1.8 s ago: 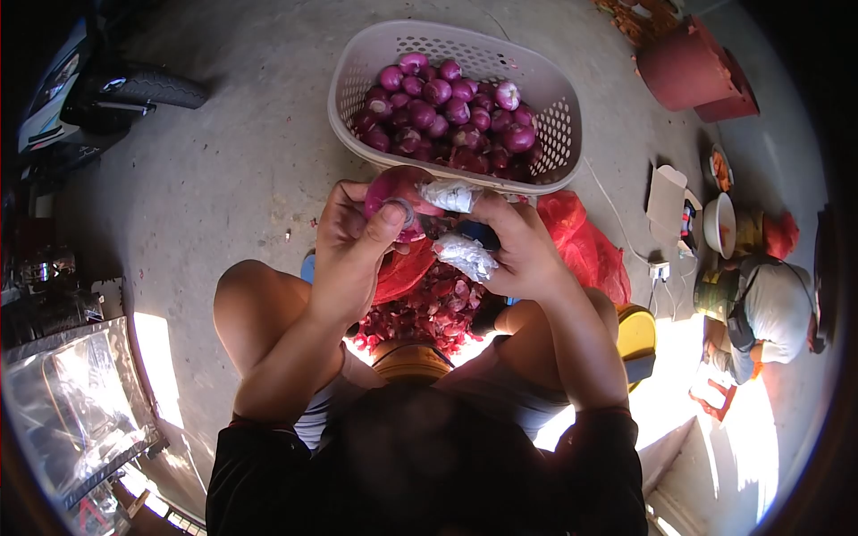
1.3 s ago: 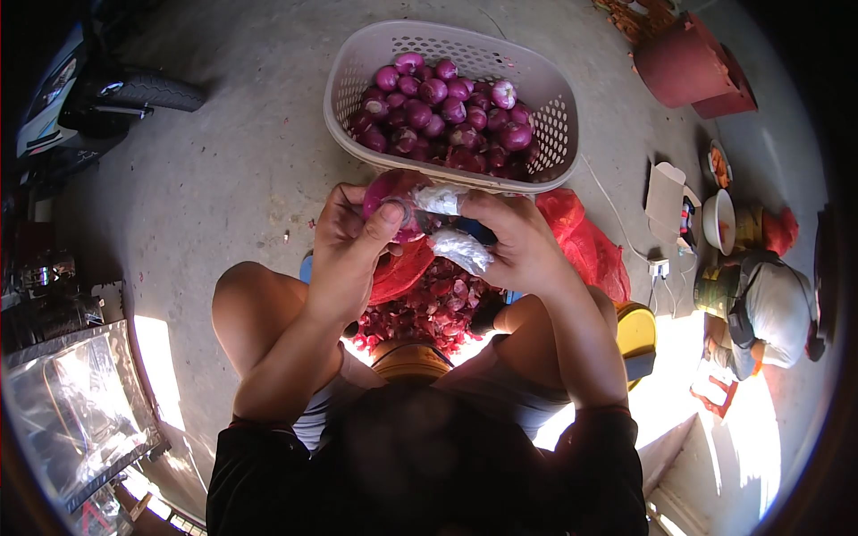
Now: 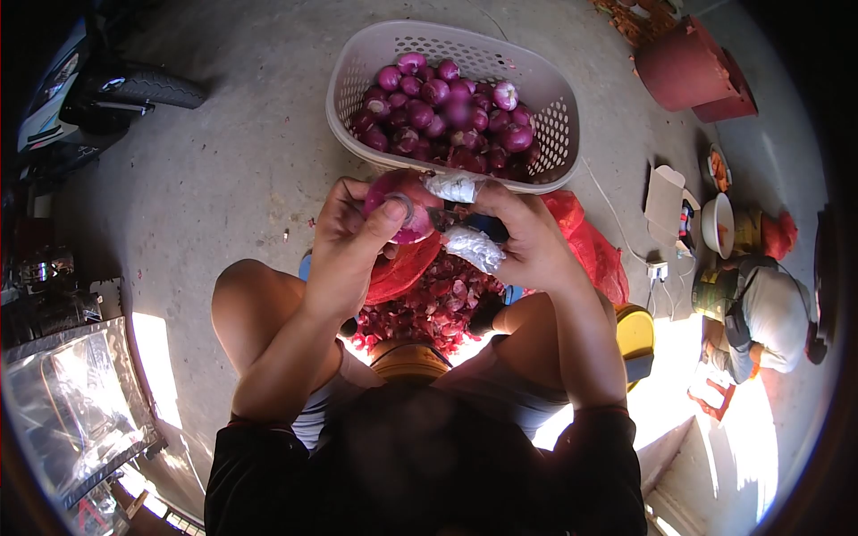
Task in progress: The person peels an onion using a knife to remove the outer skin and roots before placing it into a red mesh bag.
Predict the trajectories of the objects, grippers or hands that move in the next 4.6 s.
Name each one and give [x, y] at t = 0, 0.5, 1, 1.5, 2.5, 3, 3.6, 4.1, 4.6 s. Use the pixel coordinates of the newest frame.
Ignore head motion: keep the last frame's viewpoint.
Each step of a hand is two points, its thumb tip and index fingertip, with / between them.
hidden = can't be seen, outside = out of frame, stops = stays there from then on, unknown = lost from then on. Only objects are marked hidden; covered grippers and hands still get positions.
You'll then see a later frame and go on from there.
purple onion: [402, 205] [401, 198] [401, 201] [400, 201] [404, 198] [408, 208] [385, 195] [402, 214] [403, 223]
small knife with blue handle: [469, 222] [460, 220] [482, 178] [460, 220] [500, 176] [468, 205] [493, 227] [471, 229] [476, 196]
left hand: [390, 199]/[383, 193] [381, 199]/[378, 192] [375, 203]/[373, 195] [397, 205]/[378, 195] [389, 215]/[379, 169] [420, 229]/[398, 174] [370, 206]/[368, 167] [426, 247]/[391, 211] [434, 256]/[375, 233]
right hand: [459, 248]/[453, 195] [448, 242]/[443, 196] [461, 204]/[474, 154] [454, 248]/[443, 197] [481, 205]/[489, 144] [453, 230]/[447, 184] [476, 254]/[470, 195] [463, 252]/[458, 182] [466, 217]/[468, 173]

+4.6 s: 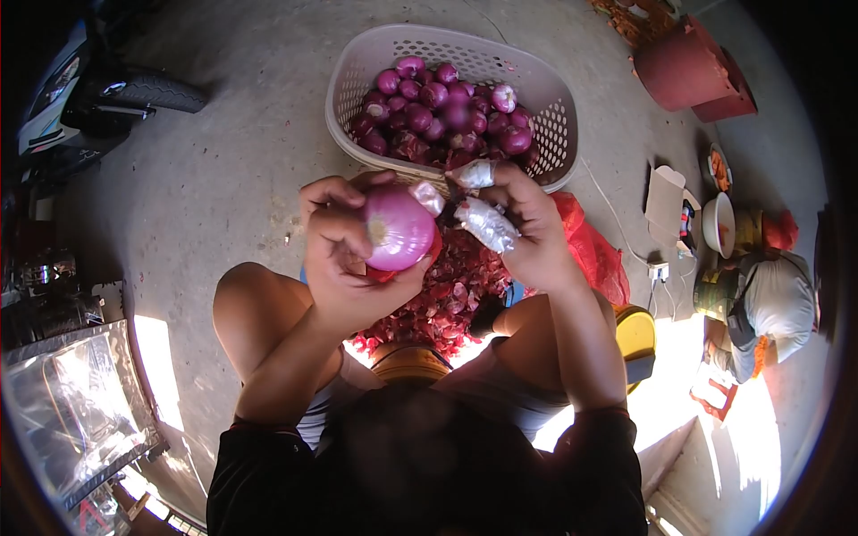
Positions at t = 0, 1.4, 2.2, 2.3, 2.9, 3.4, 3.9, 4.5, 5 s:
purple onion: [397, 226] [372, 195] [497, 134] [497, 134] hidden hidden hidden hidden hidden
small knife with blue handle: [472, 198] [468, 242] [471, 244] [472, 238] [473, 240] [474, 248] [474, 258] [477, 261] [482, 258]
red mesh bag: [402, 267] [402, 267] [402, 267] [402, 267] [375, 252] [356, 256] [351, 252] [359, 246] [369, 248]
left hand: [430, 258]/[371, 236] [350, 181]/[372, 179] [393, 149]/[399, 144] [392, 184]/[392, 188] [386, 271]/[385, 263] [358, 275]/[354, 274] [351, 274]/[346, 272] [354, 263]/[349, 260] [361, 245]/[358, 247]
right hand: [462, 220]/[463, 177] [460, 255]/[466, 216] [470, 265]/[472, 227] [474, 259]/[473, 220] [477, 256]/[478, 221] [474, 265]/[477, 222] [480, 276]/[481, 229] [479, 281]/[483, 232] [487, 276]/[486, 231]

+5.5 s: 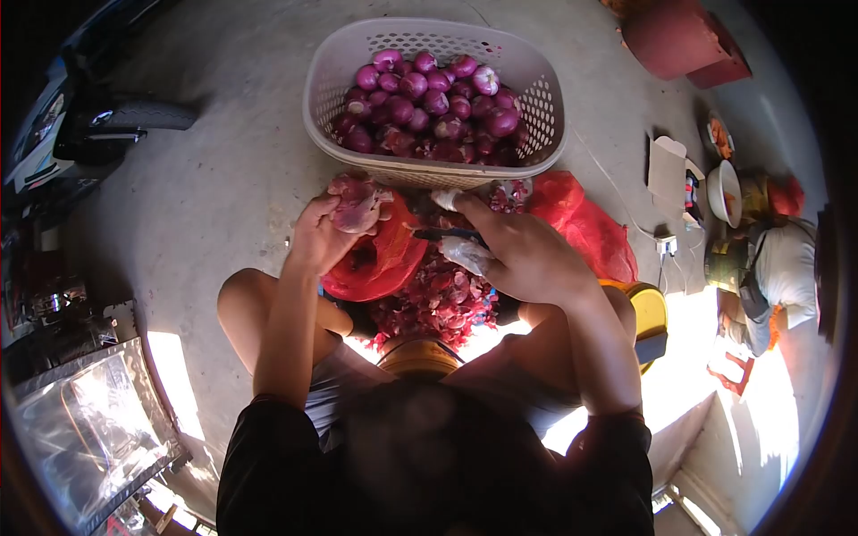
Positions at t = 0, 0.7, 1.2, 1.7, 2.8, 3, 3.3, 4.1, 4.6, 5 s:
red onion with papery skin: [355, 204] [381, 210] [367, 216] [366, 221] [373, 220] [381, 225] [382, 234] [381, 238] [378, 213] [377, 209]
small knife with blue handle: [449, 234] [419, 229] [405, 229] [411, 224] [477, 254] [473, 245] [462, 243] [471, 224] [446, 240] [470, 266]
left hand: [339, 196]/[372, 184] [347, 192]/[397, 187] [323, 189]/[385, 188] [320, 192]/[384, 189] [371, 231]/[375, 184] [374, 220]/[384, 187] [367, 211]/[383, 193] [373, 239]/[375, 198] [365, 229]/[364, 176] [353, 218]/[351, 163]
right hand: [463, 255]/[460, 200] [424, 250]/[417, 192] [422, 256]/[401, 200] [413, 250]/[396, 203] [463, 279]/[456, 226] [463, 269]/[452, 212] [457, 262]/[433, 197] [466, 252]/[445, 202] [455, 262]/[444, 197] [471, 299]/[470, 256]

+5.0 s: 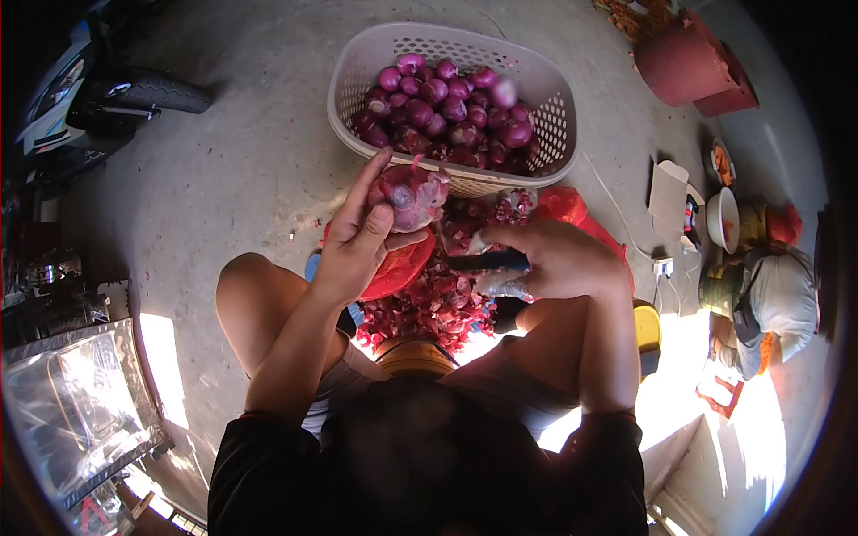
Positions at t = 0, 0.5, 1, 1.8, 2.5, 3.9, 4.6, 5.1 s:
red onion with papery skin: [408, 197] [427, 213] [462, 213] [488, 213] [435, 268] [395, 229] [391, 241] [395, 246]
small knife with blue handle: [489, 260] [495, 199] [496, 189] [511, 170] [451, 180] [434, 234] stops
left hand: [387, 201]/[385, 152] [416, 240]/[411, 168] [430, 254]/[420, 202] [459, 267]/[435, 176] [381, 212]/[407, 213] [343, 190]/[403, 183] [359, 194]/[403, 200] [368, 196]/[408, 199]
right hand: [489, 291]/[489, 252] [476, 236]/[487, 163] [465, 232]/[463, 165] [512, 186]/[480, 161] [443, 185]/[443, 186] [440, 254]/[417, 204] [440, 263]/[416, 219] [451, 252]/[413, 215]

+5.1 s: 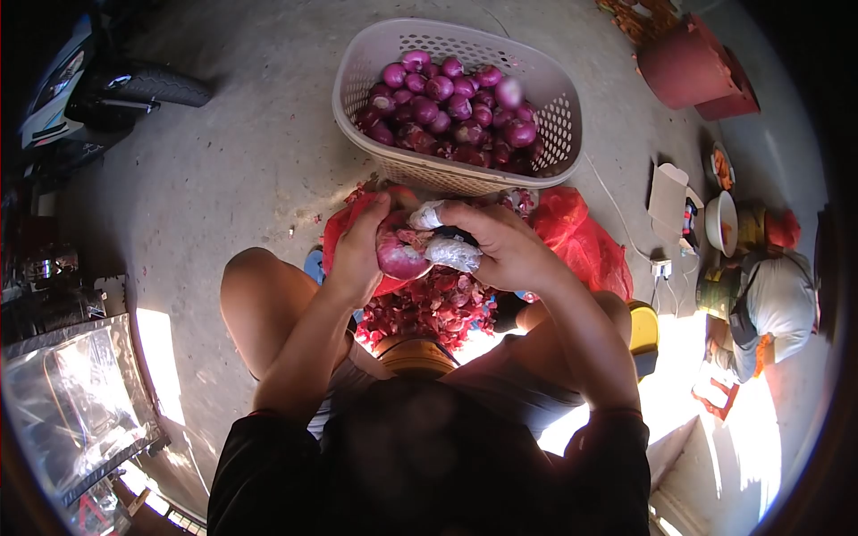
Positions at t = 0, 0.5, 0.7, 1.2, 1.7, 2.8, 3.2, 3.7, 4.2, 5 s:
red onion with papery skin: [404, 245] [398, 219] [396, 209] [408, 207] [413, 209] [407, 222] [388, 198] [398, 199] stops
small knife with blue handle: [449, 234] [497, 216] [502, 226] [502, 232] [462, 224] [470, 246] [513, 226] [460, 217] [458, 215] [455, 224]
left hand: [378, 194]/[418, 197] [363, 182]/[408, 182] [379, 197]/[400, 172] [411, 212]/[407, 167] [402, 204]/[404, 166] [360, 189]/[428, 183] [339, 185]/[390, 170] [374, 201]/[376, 163] [387, 210]/[378, 169] [389, 208]/[376, 166]
right hand: [460, 251]/[424, 214] [477, 235]/[459, 204] [498, 241]/[489, 221] [504, 249]/[487, 212] [494, 242]/[472, 209] [488, 258]/[462, 225] [498, 245]/[483, 207] [470, 246]/[457, 189] [465, 242]/[451, 195] [470, 253]/[444, 195]

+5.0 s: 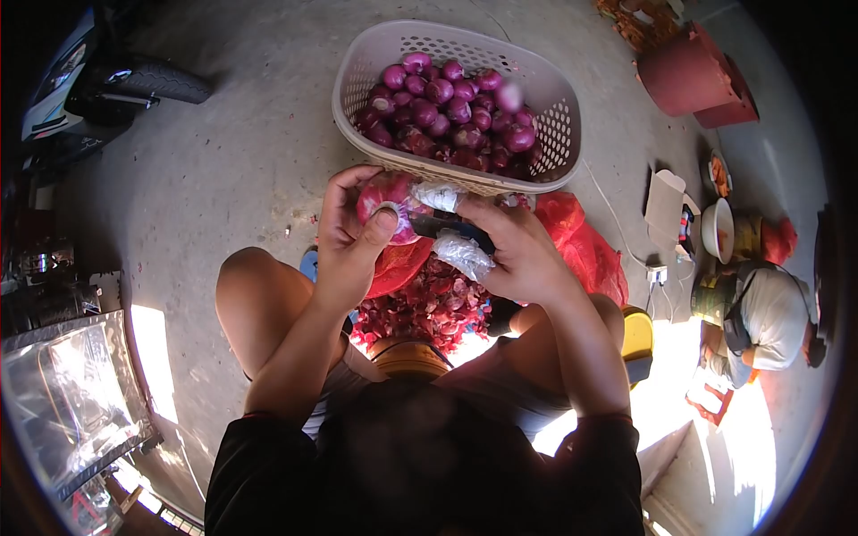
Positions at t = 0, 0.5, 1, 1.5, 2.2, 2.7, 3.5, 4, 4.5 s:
small knife with blue handle: [453, 228] [451, 219] [458, 222] [458, 221] [461, 222] [454, 211] [456, 213] [468, 212] [444, 231]
left hand: [388, 211]/[376, 169] [382, 209]/[376, 171] [383, 208]/[372, 163] [396, 219]/[370, 167] [398, 222]/[366, 170] [405, 229]/[371, 175] unknown
right hand: [468, 258]/[444, 199] [460, 240]/[444, 199] [459, 250]/[452, 192] [454, 248]/[455, 192] [452, 248]/[450, 189] [450, 236]/[442, 190] [446, 241]/[448, 192] [455, 240]/[462, 177] [449, 259]/[438, 194]

